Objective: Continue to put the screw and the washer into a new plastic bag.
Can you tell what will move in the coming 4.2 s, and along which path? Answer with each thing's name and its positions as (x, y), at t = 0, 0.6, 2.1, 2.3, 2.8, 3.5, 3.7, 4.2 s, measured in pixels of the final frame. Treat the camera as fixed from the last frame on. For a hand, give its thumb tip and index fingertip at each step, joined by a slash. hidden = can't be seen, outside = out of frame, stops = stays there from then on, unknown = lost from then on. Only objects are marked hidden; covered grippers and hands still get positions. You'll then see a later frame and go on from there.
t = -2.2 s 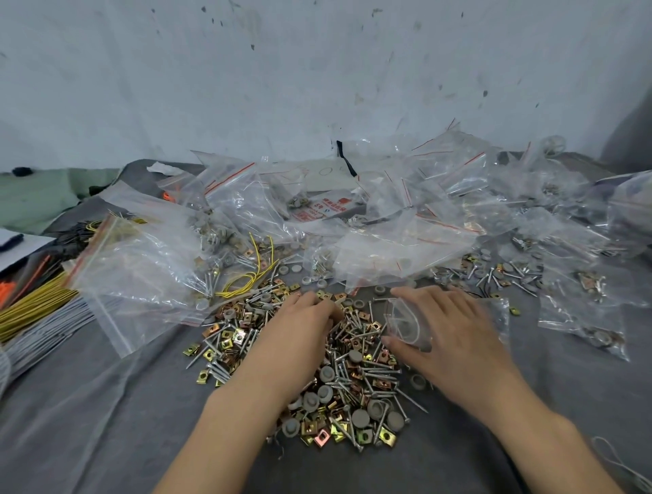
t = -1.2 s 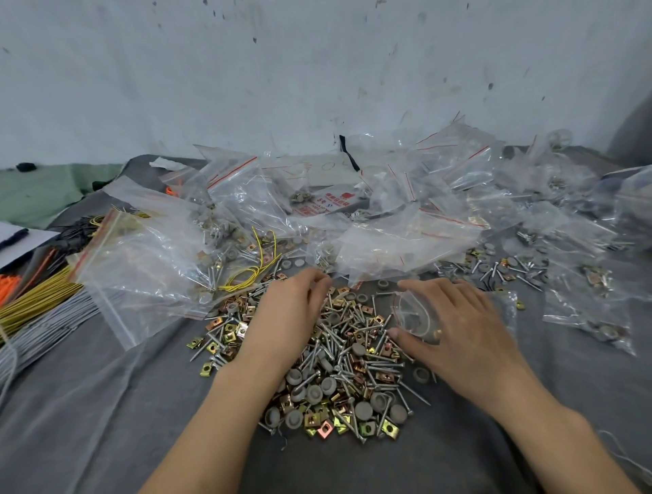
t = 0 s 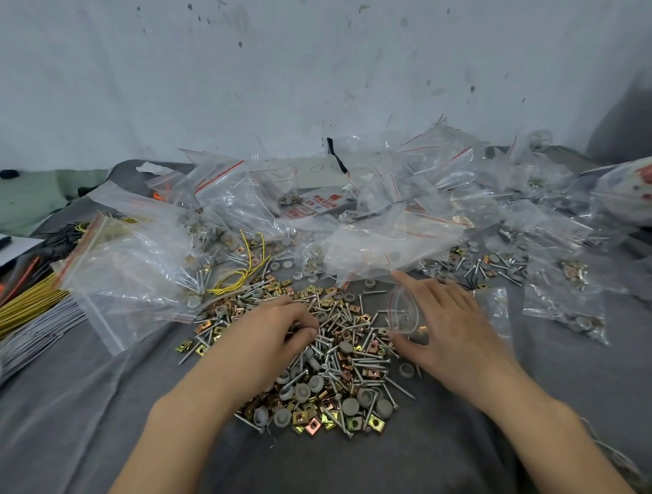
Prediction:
small clear zip bag with red stripe: (405, 314) (402, 302) (422, 292) (420, 293) (415, 290) (419, 288) (421, 287) (411, 289)
left hand: (317, 325)/(320, 328) (346, 263)/(356, 260) (374, 336)/(367, 329) (365, 300)/(367, 296) (401, 249)/(404, 249) (370, 327)/(374, 316) (376, 344)/(376, 327) (369, 333)/(363, 325)
right hand: (391, 337)/(394, 273) (379, 320)/(396, 254) (398, 303)/(421, 239) (396, 305)/(420, 239) (385, 301)/(415, 235) (392, 298)/(422, 233) (396, 297)/(422, 233) (388, 301)/(411, 238)

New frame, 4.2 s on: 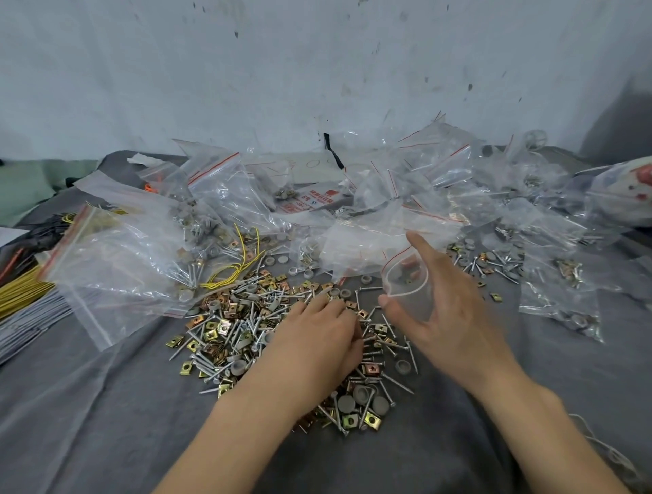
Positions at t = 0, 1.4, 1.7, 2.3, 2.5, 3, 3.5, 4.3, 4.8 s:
small clear zip bag with red stripe: (410, 285) (405, 289) (405, 289) (399, 291) (400, 293) (404, 289) (452, 273) (459, 267) (398, 280)
silver screw: hidden hidden hidden (358, 256) (382, 260) hidden hidden hidden hidden
left hand: (366, 330)/(360, 321) (372, 346)/(364, 328) (363, 334)/(360, 321) (358, 255)/(362, 253) (384, 264)/(387, 261) (352, 263)/(363, 261) (369, 342)/(369, 333) (366, 316)/(360, 319) (333, 245)/(344, 237)
right hand: (386, 296)/(410, 233) (382, 302)/(403, 234) (380, 303)/(402, 235) (374, 306)/(397, 236) (376, 309)/(396, 238) (376, 306)/(401, 233) (445, 249)/(468, 198) (438, 251)/(465, 203) (373, 298)/(398, 228)

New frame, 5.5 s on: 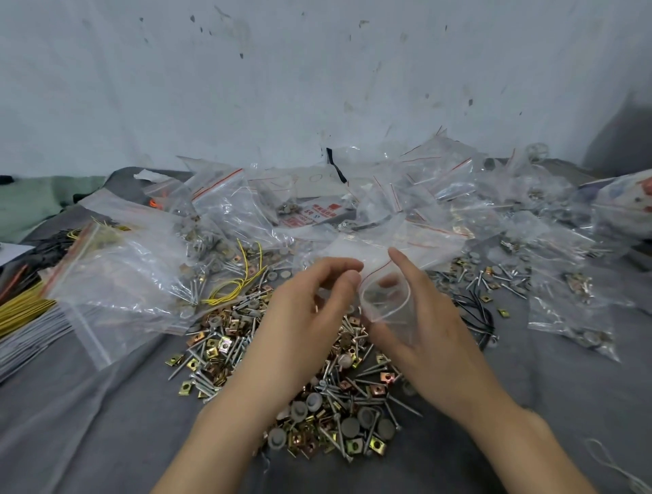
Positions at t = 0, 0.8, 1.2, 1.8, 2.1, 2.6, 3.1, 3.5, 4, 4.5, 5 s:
small clear zip bag with red stripe: (389, 306) (459, 288) (456, 290) (399, 299) (395, 299) (419, 295) (426, 293) (427, 292) (424, 294) (413, 297) (397, 304)
silver screw: hidden hidden (360, 303) (377, 260) hidden hidden hidden hidden hidden hidden hidden
square brass washer: hidden hidden hidden hidden hidden hidden hidden hidden (355, 298) (356, 276) (384, 261)
left hand: (356, 276)/(366, 267) (360, 335)/(347, 328) (352, 301)/(351, 314) (366, 252)/(370, 252) (332, 246)/(340, 241) (341, 322)/(337, 306) (358, 328)/(354, 319) (351, 306)/(346, 308) (359, 299)/(362, 294) (354, 278)/(362, 271) (383, 260)/(380, 264)
right hand: (367, 324)/(387, 249) (437, 274)/(469, 221) (436, 277)/(464, 224) (375, 307)/(403, 241) (370, 311)/(398, 244) (392, 308)/(424, 235) (400, 298)/(430, 232) (401, 298)/(429, 233) (397, 301)/(426, 236) (386, 307)/(418, 240) (371, 317)/(397, 246)

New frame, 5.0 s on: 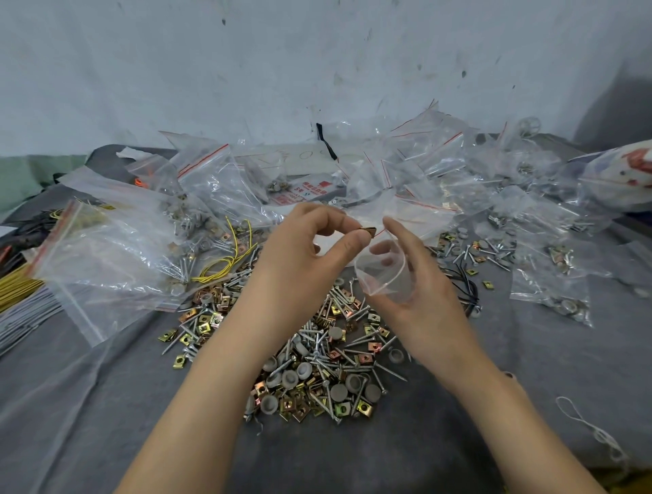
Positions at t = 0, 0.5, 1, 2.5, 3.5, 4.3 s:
small clear zip bag with red stripe: (383, 275) (389, 274) (411, 268) (464, 253) (484, 250) (430, 261)
left hand: (369, 232)/(365, 235) (377, 235)/(386, 232) (362, 291)/(365, 281) (404, 306)/(400, 294) (453, 325)/(441, 317) (388, 239)/(392, 218)
right hand: (358, 288)/(383, 219) (362, 285)/(385, 217) (382, 275)/(407, 209) (441, 242)/(480, 187) (461, 242)/(503, 186) (406, 261)/(431, 201)

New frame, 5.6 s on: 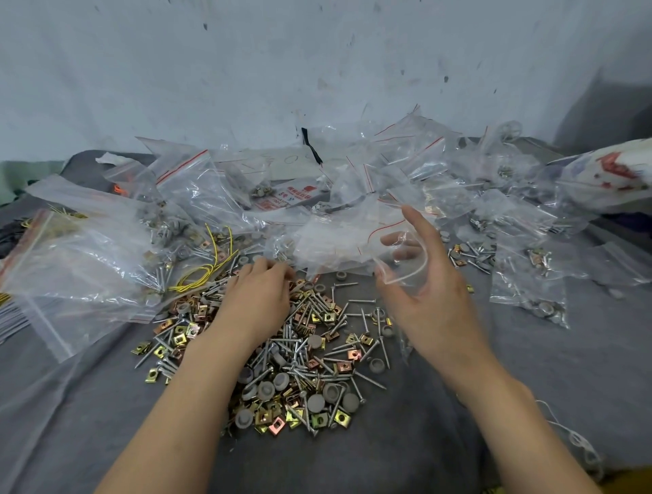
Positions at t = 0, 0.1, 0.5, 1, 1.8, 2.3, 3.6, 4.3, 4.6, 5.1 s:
small clear zip bag with red stripe: (400, 269) (401, 268) (405, 266) (401, 265) (399, 270) (398, 270) (395, 270) (402, 270) (400, 271) (374, 272)
left hand: (285, 279)/(294, 272) (291, 278)/(298, 272) (295, 285)/(308, 276) (290, 298)/(313, 286) (294, 299)/(313, 297) (303, 303)/(319, 303) (295, 293)/(306, 291) (303, 307)/(302, 308) (306, 267)/(312, 263) (310, 236)/(315, 213)
right hand: (371, 269)/(402, 208) (373, 270)/(403, 207) (380, 271)/(409, 207) (376, 273)/(406, 203) (375, 269)/(404, 203) (377, 270)/(402, 207) (372, 272)/(397, 208) (381, 269)/(404, 208) (381, 269)/(403, 208) (351, 279)/(381, 214)

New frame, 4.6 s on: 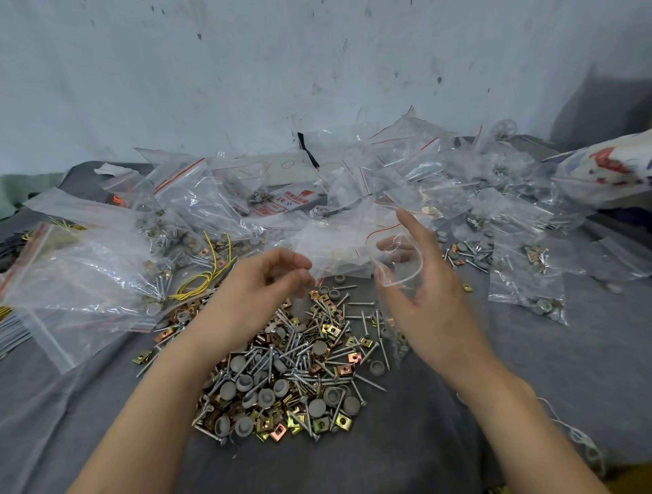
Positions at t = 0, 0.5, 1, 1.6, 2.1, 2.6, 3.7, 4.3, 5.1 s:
small clear zip bag with red stripe: (396, 273) (371, 274) (380, 281) (412, 272) (424, 269) (422, 269) (422, 271) (416, 271) (397, 274)
left hand: (304, 272)/(309, 267) (306, 241)/(310, 218) (372, 245)/(391, 214) (311, 286)/(308, 275) (314, 293)/(326, 283) (315, 291)/(329, 286) (315, 290)/(315, 286) (311, 255)/(318, 247) (371, 224)/(380, 202)
right hand: (377, 272)/(397, 210) (348, 282)/(376, 217) (350, 288)/(380, 216) (390, 259)/(415, 203) (402, 258)/(427, 203) (401, 260)/(427, 203) (402, 260)/(425, 203) (394, 265)/(418, 205) (370, 278)/(398, 211)

